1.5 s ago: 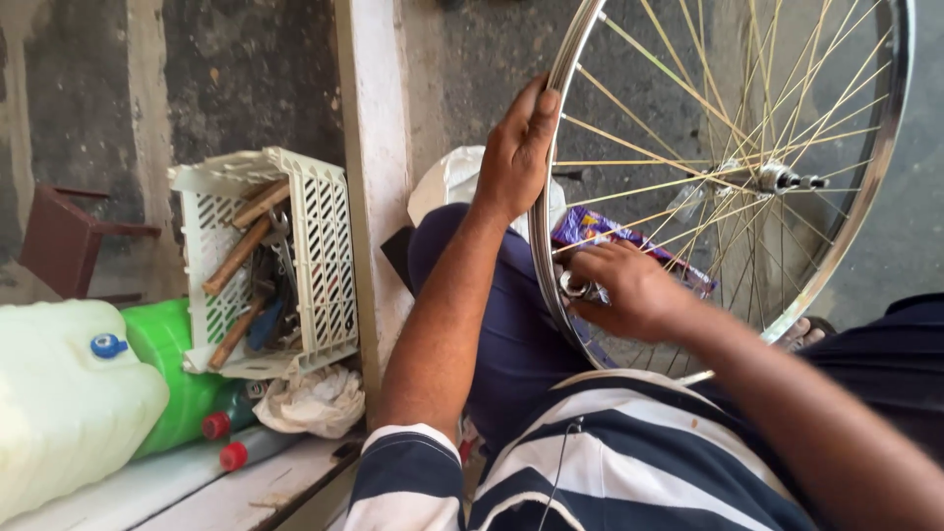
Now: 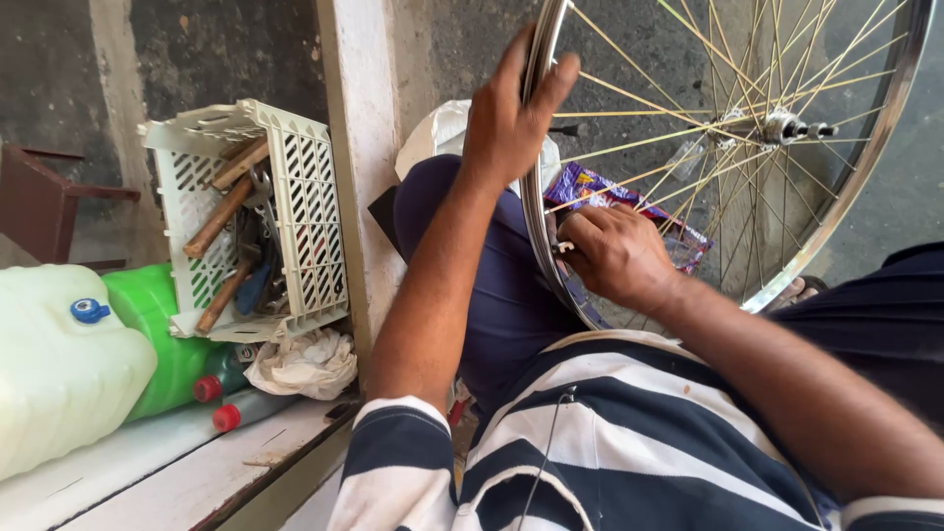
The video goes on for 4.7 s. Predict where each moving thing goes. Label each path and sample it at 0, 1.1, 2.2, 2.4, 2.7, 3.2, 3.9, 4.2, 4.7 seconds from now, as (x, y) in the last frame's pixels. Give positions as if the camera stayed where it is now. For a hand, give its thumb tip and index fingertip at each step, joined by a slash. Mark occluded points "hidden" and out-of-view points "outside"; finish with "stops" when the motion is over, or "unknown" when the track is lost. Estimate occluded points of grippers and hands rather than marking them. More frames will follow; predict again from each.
silver spoked bicycle wheel: (745, 127) (758, 116) (763, 111) (759, 111) (759, 115) (772, 143) (731, 122) (742, 96) (734, 94)
small round metal spoke wrench: (565, 248) (567, 121) (625, 148) (577, 220) (572, 231) (608, 233) (589, 231) (581, 231) (566, 230)
left hand: (572, 71)/(549, 26) (584, 51)/outside (579, 35)/outside (585, 34)/outside (583, 31)/outside (646, 40)/outside (606, 20)/outside (600, 18)/outside (569, 15)/outside
right hand: (558, 259)/(569, 239) (573, 145)/(565, 138) (631, 153)/(633, 132) (586, 214)/(581, 209) (579, 236)/(571, 218) (608, 243)/(601, 210) (587, 203)/(581, 183) (588, 213)/(577, 202) (568, 243)/(570, 217)

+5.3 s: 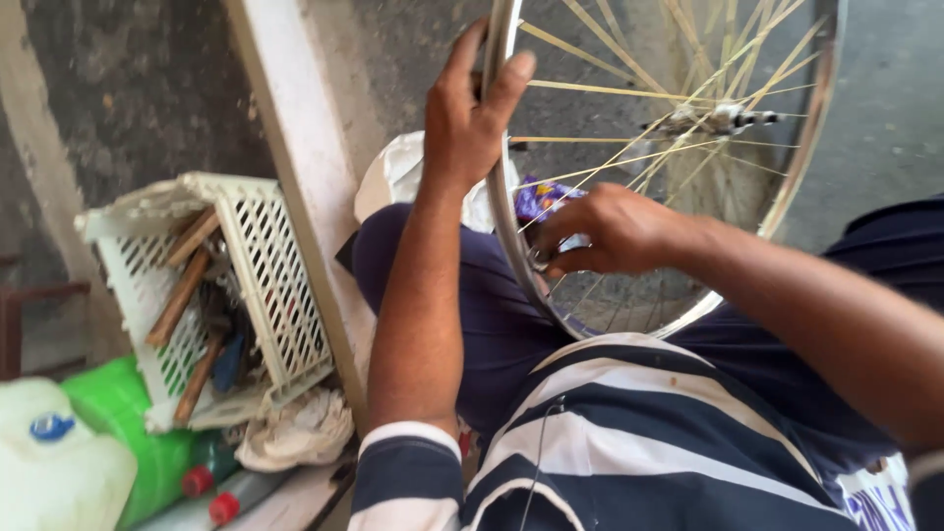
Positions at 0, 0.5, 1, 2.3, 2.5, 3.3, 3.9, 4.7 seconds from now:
silver spoked bicycle wheel: (690, 121) (700, 123) (686, 126) (684, 124) (688, 122) (705, 117) (726, 119) (673, 128)
small round metal spoke wrench: (541, 258) (534, 256) (542, 257) (539, 262) (542, 263) (548, 257) (546, 244) (541, 232)
left hand: (526, 66)/(499, 21) (529, 59)/(507, 22) (526, 62)/(503, 17) (529, 58)/(507, 19) (531, 60)/(512, 17) (547, 168)/(482, 101) (543, 139)/(489, 62) (546, 86)/(479, 12)
right hand: (557, 280)/(546, 257) (550, 280)/(556, 255) (550, 284)/(551, 260) (544, 248)/(554, 247) (555, 259)/(539, 249) (554, 244)/(555, 250) (576, 228)/(567, 235) (554, 213)/(535, 213)

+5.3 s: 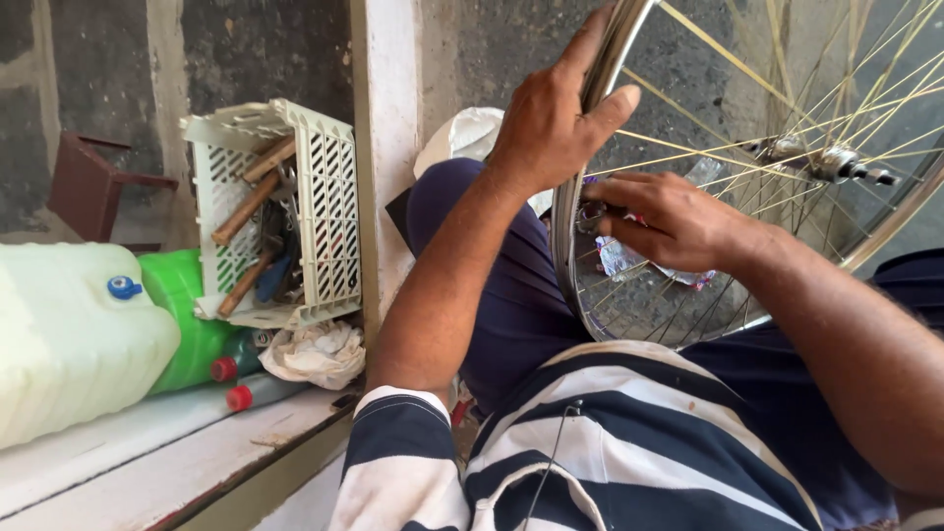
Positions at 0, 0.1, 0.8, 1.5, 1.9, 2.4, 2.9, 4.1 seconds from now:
silver spoked bicycle wheel: (797, 155) (788, 156) (787, 149) (792, 136) (772, 144) (777, 142) (779, 141) (767, 133)
small round metal spoke wrench: (592, 217) (590, 218) (580, 212) (586, 181) (594, 274) (593, 272) hidden (592, 269)
left hand: (634, 91)/outside (628, 91)/(599, 3) (612, 86)/(580, 17) (615, 71)/(593, 42) (617, 64)/(590, 63) (617, 61)/(592, 62) (614, 59)/(587, 60) (615, 55)/(590, 53)
right hand: (601, 226)/(592, 197) (594, 242)/(583, 196) (576, 239)/(579, 205) (586, 200)/(596, 180) (601, 286)/(600, 266) (600, 274)/(597, 266) (584, 265)/(604, 275) (595, 290)/(592, 262)

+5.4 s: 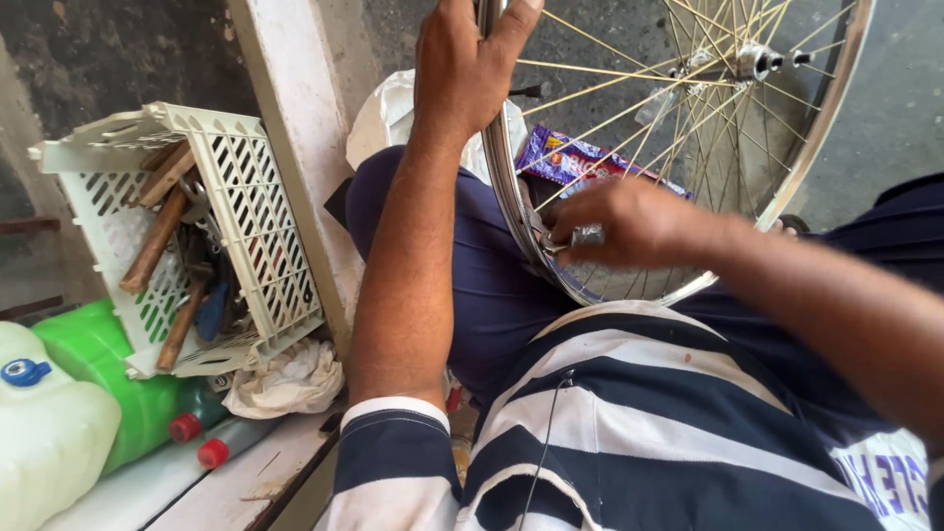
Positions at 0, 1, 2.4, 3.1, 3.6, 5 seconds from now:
silver spoked bicycle wheel: (715, 66) (722, 58) (724, 59) (732, 51) (734, 65) (731, 69)
left hand: outside/(504, 9) outside outside/(506, 7) outside (554, 151)/(476, 91) outside
right hand: (569, 259)/(560, 240) (559, 237)/(557, 212) (556, 249)/(559, 229) (559, 260)/(563, 231) (581, 230)/(555, 225) (553, 239)/(559, 214)

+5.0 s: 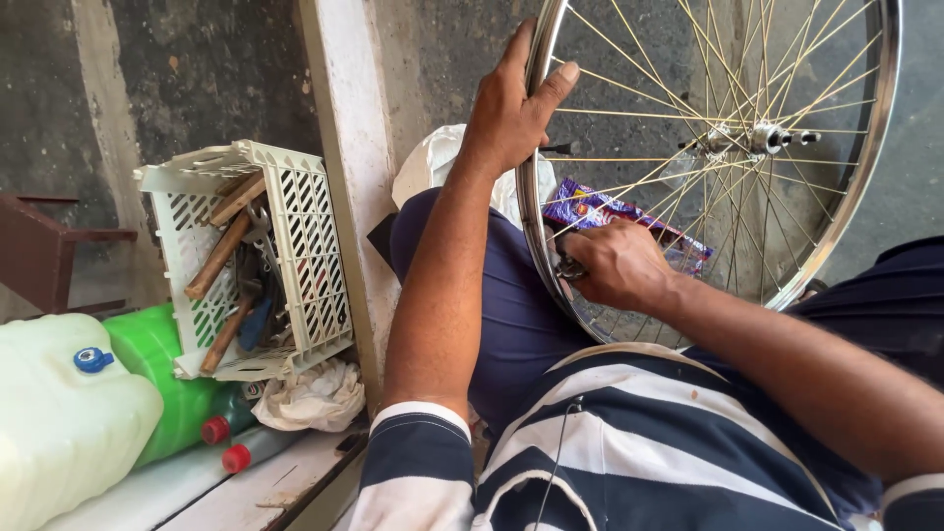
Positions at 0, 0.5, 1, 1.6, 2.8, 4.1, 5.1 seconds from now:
small round metal spoke wrench: (569, 267) (570, 262) (567, 268) (571, 265) (566, 269) (555, 253) (562, 271)
left hand: (573, 69)/(532, 13) (549, 40)/(546, 14) (560, 54)/(545, 28) (559, 49)/(552, 53) (553, 58)/(546, 78) (560, 57)/(552, 82) (554, 60)/(549, 72)

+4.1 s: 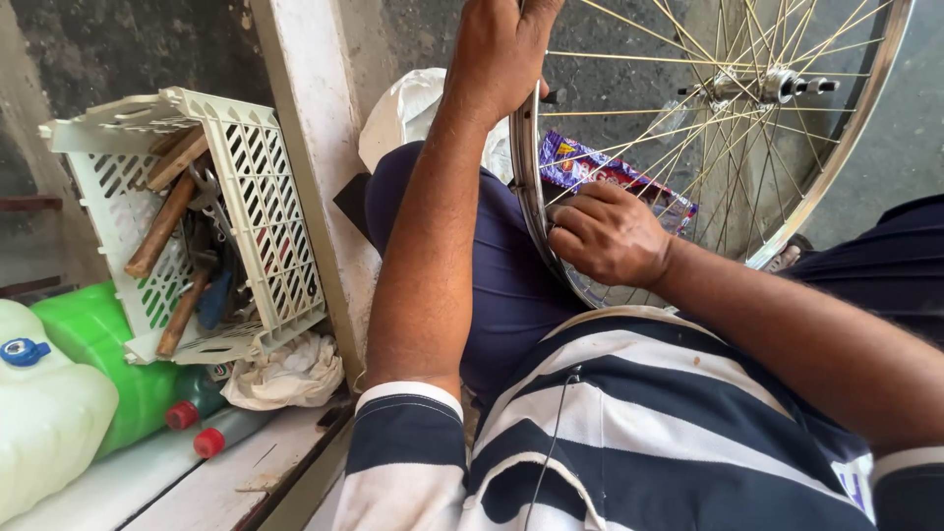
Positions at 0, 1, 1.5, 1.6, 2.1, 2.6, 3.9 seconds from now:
silver spoked bicycle wheel: (737, 89) (738, 77) (741, 81) (738, 76) (766, 72) (767, 75) (741, 78)
small round metal spoke wrench: (553, 215) (558, 233) (565, 226) (564, 230) (568, 227) (562, 216) (570, 237)
left hand: outside/(546, 15) outside/(542, 2) outside outside (575, 110)/(513, 44) (567, 96)/(518, 10) outside
right hand: (565, 237)/(570, 235) (566, 228)/(579, 215) (562, 250)/(560, 232) (566, 253)/(573, 227) (590, 224)/(565, 219) (583, 192)/(566, 195) (577, 248)/(569, 222)

